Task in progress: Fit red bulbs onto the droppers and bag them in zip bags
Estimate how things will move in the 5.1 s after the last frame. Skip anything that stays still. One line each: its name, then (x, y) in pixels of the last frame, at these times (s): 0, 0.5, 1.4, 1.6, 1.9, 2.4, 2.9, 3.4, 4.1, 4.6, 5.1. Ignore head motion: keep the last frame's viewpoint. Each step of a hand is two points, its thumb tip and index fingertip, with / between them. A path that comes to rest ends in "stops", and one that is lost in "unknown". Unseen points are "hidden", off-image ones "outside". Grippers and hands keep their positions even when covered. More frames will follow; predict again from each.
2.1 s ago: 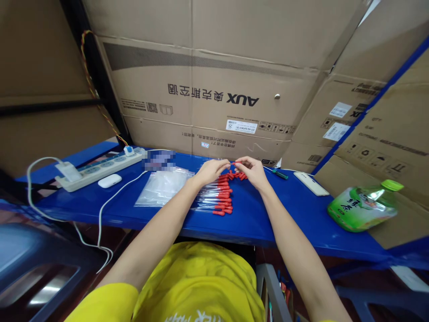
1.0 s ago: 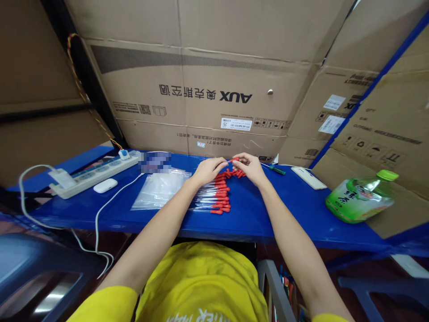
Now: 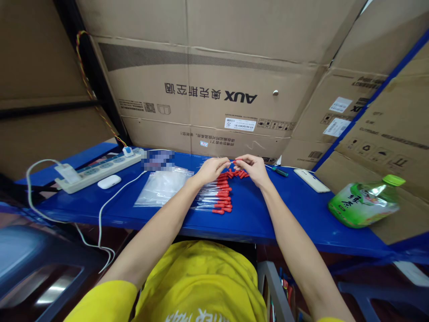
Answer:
clear dropper tube: (229, 161) (230, 162) (230, 161) (230, 162) (229, 162) (230, 163) (230, 163) (230, 164) (215, 173) (211, 178) (211, 178)
red rubber bulb: (237, 162) (237, 162) (238, 160) (238, 161) (239, 161) (238, 162) (237, 163) (236, 164) (227, 170) (222, 175) (222, 175)
left hand: (230, 164)/(229, 170) (231, 164)/(228, 170) (231, 164)/(229, 168) (231, 165)/(229, 166) (228, 163)/(228, 169) (229, 164)/(227, 171) (230, 165)/(228, 171) (232, 166)/(228, 172) (216, 168)/(215, 168) (216, 175)/(217, 174) (214, 175)/(217, 174)
right hand: (236, 161)/(236, 161) (236, 161)/(236, 161) (235, 162)/(234, 160) (235, 163)/(235, 162) (236, 163)/(236, 160) (236, 164)/(237, 163) (236, 165)/(236, 163) (235, 166)/(235, 164) (224, 170)/(224, 170) (222, 177)/(222, 176) (231, 167)/(230, 170)

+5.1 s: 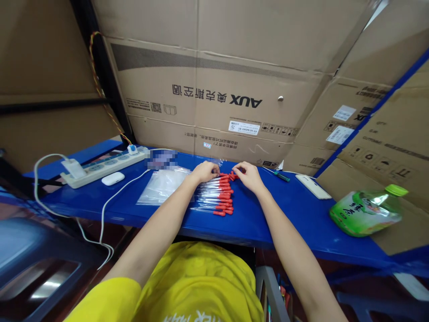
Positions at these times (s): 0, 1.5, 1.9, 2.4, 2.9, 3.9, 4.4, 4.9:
clear dropper tube: hidden (219, 164) (222, 165) (224, 162) (227, 163) (229, 165) stops
red rubber bulb: hidden (238, 173) (238, 172) (242, 165) (241, 164) (235, 166) stops
left hand: (217, 176)/(219, 176) (219, 166)/(221, 168) (224, 168)/(223, 171) (227, 165)/(227, 169) (230, 164)/(229, 170) (230, 167)/(229, 171) stops
right hand: (234, 169)/(232, 172) (236, 176)/(235, 174) (239, 172)/(238, 172) (242, 167)/(243, 167) (236, 166)/(239, 168) (233, 167)/(234, 169) stops

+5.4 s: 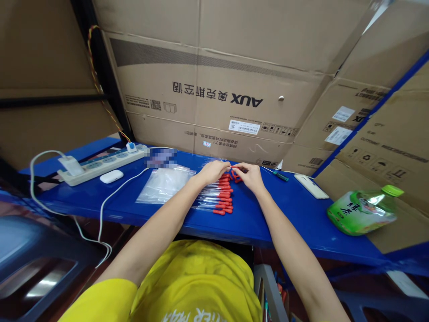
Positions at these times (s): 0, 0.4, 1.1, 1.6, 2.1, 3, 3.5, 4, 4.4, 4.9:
red rubber bulb: (235, 168) (234, 168) (239, 163) (240, 164) (239, 165) (241, 163) (240, 164) (239, 165) (240, 166) (242, 162)
right hand: (234, 169)/(232, 169) (234, 168)/(232, 168) (235, 165)/(235, 164) (237, 165)/(237, 163) (236, 166)/(236, 164) (238, 165)/(238, 163) (238, 167)/(237, 165) (237, 168)/(236, 166) (236, 170)/(235, 167) (240, 164)/(240, 163)

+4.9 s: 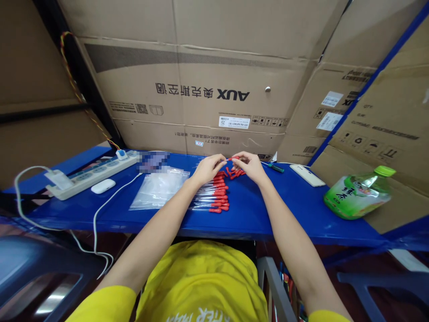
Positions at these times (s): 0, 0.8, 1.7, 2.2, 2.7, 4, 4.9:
clear dropper tube: (226, 160) (225, 160) (226, 161) (225, 161) (224, 160) (207, 175) (207, 175)
red rubber bulb: (234, 158) (233, 160) (232, 160) (231, 161) (230, 160) (219, 170) (219, 173)
left hand: (227, 163)/(226, 164) (225, 163)/(224, 168) (226, 163)/(222, 170) (227, 163)/(222, 171) (225, 164)/(224, 165) (204, 166)/(204, 165) (207, 163)/(207, 164)
right hand: (231, 160)/(232, 159) (231, 160)/(231, 159) (229, 162)/(229, 161) (228, 162)/(228, 162) (229, 161)/(229, 160) (221, 168)/(220, 167) (224, 174)/(220, 168)

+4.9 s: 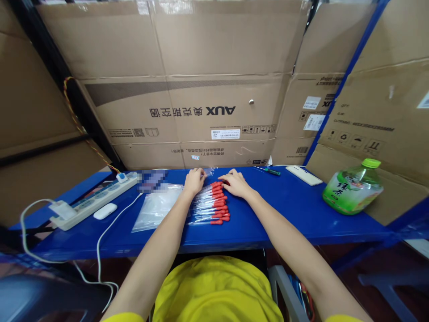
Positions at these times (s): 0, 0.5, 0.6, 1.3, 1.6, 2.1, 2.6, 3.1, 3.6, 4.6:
clear dropper tube: (203, 174) (215, 170) (217, 169) (218, 167) (219, 168) (220, 171) (220, 174) (221, 172) (222, 172) (222, 176)
red rubber bulb: hidden (224, 178) (226, 174) (225, 169) (225, 169) (225, 171) (224, 175) (229, 169) (230, 169) (228, 174)
left hand: (205, 175)/(205, 176) (217, 171)/(218, 171) (217, 171)/(219, 172) (218, 170)/(219, 176) (219, 170)/(219, 177) (221, 173)/(221, 178) (222, 177)/(220, 182) (221, 174)/(223, 178) (221, 175)/(221, 180) (223, 177)/(221, 184)
right hand: (223, 185)/(218, 179) (225, 181)/(220, 180) (226, 177)/(223, 175) (224, 171)/(225, 170) (224, 171)/(225, 170) (222, 173)/(223, 171) (222, 177)/(222, 175) (226, 171)/(227, 170) (227, 173)/(227, 170) (227, 176)/(227, 174)

